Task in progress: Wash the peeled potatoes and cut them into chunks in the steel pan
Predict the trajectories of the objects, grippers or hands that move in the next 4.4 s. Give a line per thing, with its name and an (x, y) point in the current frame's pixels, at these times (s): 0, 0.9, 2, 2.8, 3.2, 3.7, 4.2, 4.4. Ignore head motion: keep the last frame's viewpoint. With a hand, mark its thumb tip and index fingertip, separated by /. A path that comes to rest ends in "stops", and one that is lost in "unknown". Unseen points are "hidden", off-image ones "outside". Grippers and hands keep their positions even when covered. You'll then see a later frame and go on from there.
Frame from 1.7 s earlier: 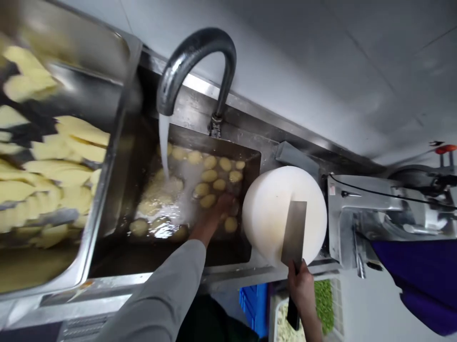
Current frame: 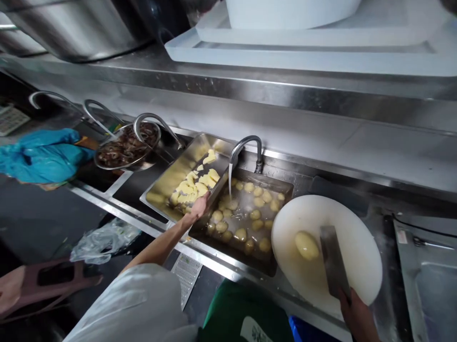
steel cleaver with black handle: (334, 263) (332, 263) (301, 239) (321, 263) (314, 253) (310, 235) (322, 256) (323, 262)
peeled potato: (307, 246) (307, 246) (300, 250) (301, 248) (315, 255) (322, 249) (338, 254) (311, 244)
right hand: (340, 290)/(339, 292) (340, 293)/(339, 292) (318, 271)/(313, 266) (341, 306)/(337, 300) (332, 292)/(322, 277) (327, 280)/(320, 272) (333, 280)/(333, 281) (332, 285)/(330, 286)

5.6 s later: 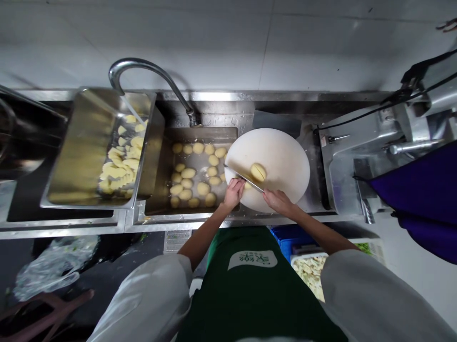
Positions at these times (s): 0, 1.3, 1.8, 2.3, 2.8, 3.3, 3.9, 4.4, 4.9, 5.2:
steel cleaver with black handle: (247, 181) (264, 192) (263, 192) (261, 192) (259, 192) (259, 195) (257, 196) stops
left hand: (244, 185)/(247, 184) (251, 188)/(254, 190) (251, 188)/(254, 190) (250, 190)/(254, 190) (249, 192)/(253, 190) (248, 194)/(253, 191) (247, 196)/(252, 193) (246, 197)/(250, 193) stops
right hand: (264, 194)/(266, 196) (278, 213)/(280, 215) (278, 213)/(280, 215) (277, 213)/(279, 215) (276, 215)/(279, 216) (275, 216)/(278, 218) (275, 218)/(278, 220) (275, 220)/(277, 221) stops

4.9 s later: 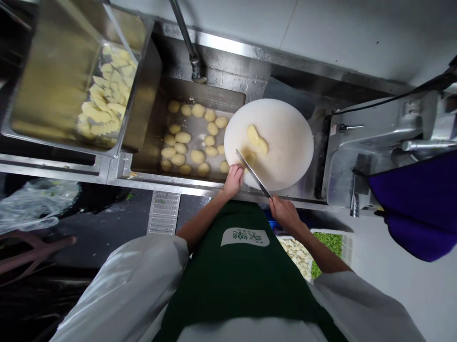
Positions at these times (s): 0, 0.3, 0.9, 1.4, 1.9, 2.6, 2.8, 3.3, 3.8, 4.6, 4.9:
steel cleaver with black handle: (254, 174) (253, 174) (252, 176) (253, 177) (252, 177) (250, 176) (253, 176) (246, 180) (257, 176) (264, 175) (261, 172)
peeled potato: (254, 148) (254, 148) (254, 148) (254, 149) (254, 148) (255, 149) (254, 148) (254, 150) (256, 153) (259, 157) (260, 157)
left hand: (242, 171)/(247, 169) (242, 172)/(246, 169) (242, 173)/(245, 170) (241, 174)/(246, 171) (238, 173)/(244, 171) (240, 174)/(243, 172) (242, 173)/(243, 173) (249, 136)/(258, 134) unknown
right hand: (268, 198)/(270, 200) (268, 198)/(270, 201) (268, 199)/(270, 202) (269, 201)/(271, 204) (268, 201)/(270, 203) (267, 199)/(269, 201) (269, 199)/(271, 201) (265, 202)/(267, 203) (268, 201)/(269, 204) (277, 200)/(277, 203) (276, 197)/(276, 199)

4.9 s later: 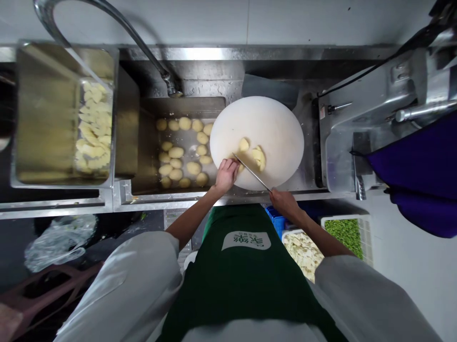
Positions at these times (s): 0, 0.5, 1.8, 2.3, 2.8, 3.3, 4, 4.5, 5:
steel cleaver with black handle: (253, 174) (250, 172) (245, 171) (246, 174) (242, 175) (240, 175) (244, 173) stops
left hand: (238, 167)/(240, 167) (236, 167)/(239, 168) (230, 169)/(234, 170) (230, 169)/(234, 170) (226, 170)/(231, 171) (226, 171)/(229, 172) (229, 170)/(232, 172) (233, 174)/(230, 168) (229, 170)/(233, 171)
right hand: (272, 197)/(274, 198) (269, 193)/(272, 195) (264, 193)/(268, 196) (264, 195)/(268, 198) (263, 196)/(267, 198) (260, 195)/(265, 197) (262, 196)/(267, 198) (261, 194)/(265, 196) (265, 194)/(270, 196)

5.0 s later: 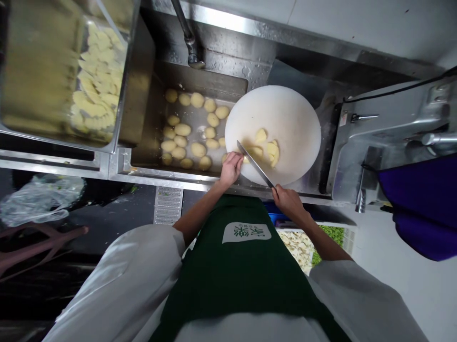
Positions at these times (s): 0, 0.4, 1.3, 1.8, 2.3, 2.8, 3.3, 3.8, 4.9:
steel cleaver with black handle: (256, 166) (255, 168) (257, 170) (266, 163) (257, 170) (259, 171) (257, 172) (261, 174) (254, 172)
left hand: (242, 159)/(245, 161) (242, 160)/(244, 162) (240, 160)/(243, 162) (245, 165)/(245, 163) (236, 164)/(234, 161) (241, 164)/(242, 164) (244, 167)/(246, 165) (234, 162)/(236, 161) (239, 164)/(237, 165)
right hand: (273, 191)/(276, 194) (271, 190)/(274, 193) (274, 195)/(277, 198) (280, 192)/(281, 196) (273, 192)/(276, 196) (275, 195)/(277, 198) (274, 195)/(276, 198) (277, 199)/(280, 202) (269, 197)/(271, 199)

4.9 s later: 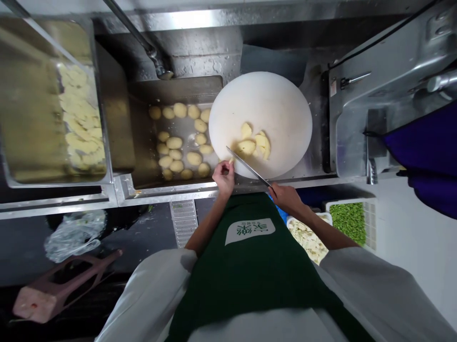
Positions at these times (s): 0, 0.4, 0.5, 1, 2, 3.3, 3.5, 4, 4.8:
steel cleaver with black handle: (249, 167) (248, 164) (248, 165) (247, 165) (247, 169) (272, 155) (258, 152) (157, 124) (12, 95)
peeled potato: (251, 143) (251, 143) (251, 143) (251, 143) (251, 143) (259, 143) (257, 142) (140, 105) outside
left hand: (231, 163)/(230, 165) (233, 163)/(234, 161) (235, 163)/(236, 161) (234, 165)/(237, 163) (234, 165)/(237, 162) (266, 163)/(267, 141) (265, 154)/(262, 136) (161, 117)/(145, 94) (40, 126)/(51, 96)
right hand: (269, 189)/(272, 190) (268, 187)/(271, 189) (268, 187)/(271, 188) (268, 188)/(271, 189) (268, 192)/(271, 194) (268, 179)/(271, 189) (253, 174)/(256, 182) (165, 163)/(179, 170) (59, 139)/(76, 139)

